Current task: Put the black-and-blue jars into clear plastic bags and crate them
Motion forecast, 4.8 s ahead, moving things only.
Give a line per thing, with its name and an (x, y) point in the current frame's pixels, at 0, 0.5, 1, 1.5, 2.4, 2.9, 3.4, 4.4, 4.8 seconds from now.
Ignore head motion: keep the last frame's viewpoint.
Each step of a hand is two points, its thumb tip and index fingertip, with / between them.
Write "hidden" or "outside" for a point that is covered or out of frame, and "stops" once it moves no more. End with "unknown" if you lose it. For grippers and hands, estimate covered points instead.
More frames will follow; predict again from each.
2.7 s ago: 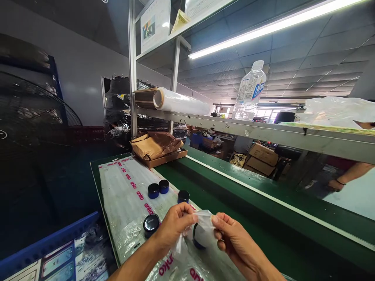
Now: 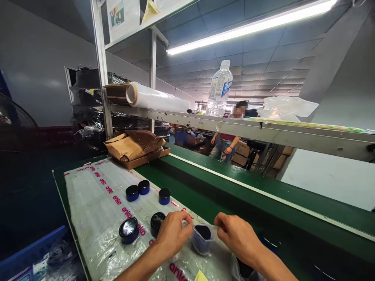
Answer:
black-and-blue jar: (158, 223) (158, 223) (158, 223) (158, 223) (158, 223) (158, 223) (158, 223) (158, 231) (158, 226)
clear plastic bag: (203, 237) (201, 247) hidden hidden hidden hidden hidden hidden hidden
clear plastic bag: hidden hidden (173, 241) (167, 236) (164, 213) (156, 209) (157, 203) (159, 228) (159, 220)
left hand: (188, 227)/(192, 230) (193, 223)/(194, 235) (168, 213)/(180, 213) (165, 224)/(165, 220) (156, 206)/(154, 208) (146, 205)/(150, 203) (149, 199)/(152, 200) (148, 234)/(151, 238) (147, 230)/(152, 232)
right hand: (225, 228)/(216, 229) (216, 256)/(204, 245) (173, 228)/(179, 240) (173, 225)/(178, 242) (172, 199)/(177, 206) (163, 205)/(166, 207) (161, 203)/(165, 204) (174, 236)/(169, 236) (170, 226)/(171, 229)

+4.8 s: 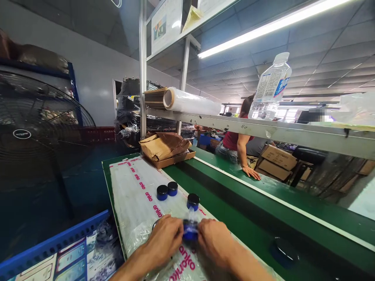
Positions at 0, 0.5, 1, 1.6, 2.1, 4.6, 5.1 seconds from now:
black-and-blue jar: (190, 230) (198, 244) (198, 243) (206, 254) (210, 259) stops
clear plastic bag: (190, 224) (199, 242) (198, 241) (206, 256) (210, 259) stops
left hand: (179, 231)/(183, 235) (191, 221)/(192, 230) (185, 255)/(194, 253) (196, 263)/(201, 263) (199, 245)/(200, 243) (99, 269)/(93, 270) unknown
right hand: (202, 234)/(202, 236) (213, 226)/(209, 226) (208, 256)/(204, 254) (220, 266)/(214, 264) (249, 252)/(238, 246) unknown

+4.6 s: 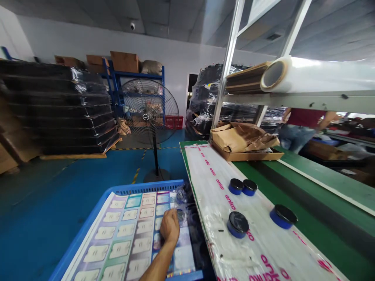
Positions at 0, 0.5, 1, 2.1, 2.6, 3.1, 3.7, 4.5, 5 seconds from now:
black-and-blue jar: outside outside outside hidden hidden (183, 207) (170, 235) hidden hidden
clear plastic bag: hidden hidden hidden hidden hidden (183, 201) (168, 232) hidden hidden
bagged black-and-blue jar: hidden hidden hidden hidden hidden (226, 226) (181, 226) hidden hidden
bagged black-and-blue jar: hidden hidden hidden hidden hidden (244, 260) (182, 238) hidden hidden

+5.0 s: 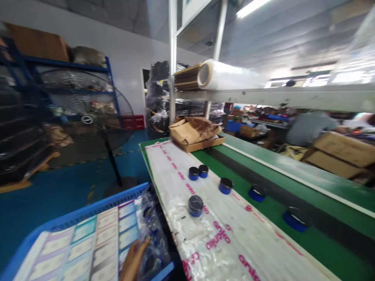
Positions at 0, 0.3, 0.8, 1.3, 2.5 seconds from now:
black-and-blue jar: (226, 186) (226, 186) (226, 186) (237, 193) (278, 240)
black-and-blue jar: (257, 193) (257, 193) (257, 193) (254, 201) (298, 253)
black-and-blue jar: (296, 219) (296, 219) (262, 196) (256, 204) (293, 254)

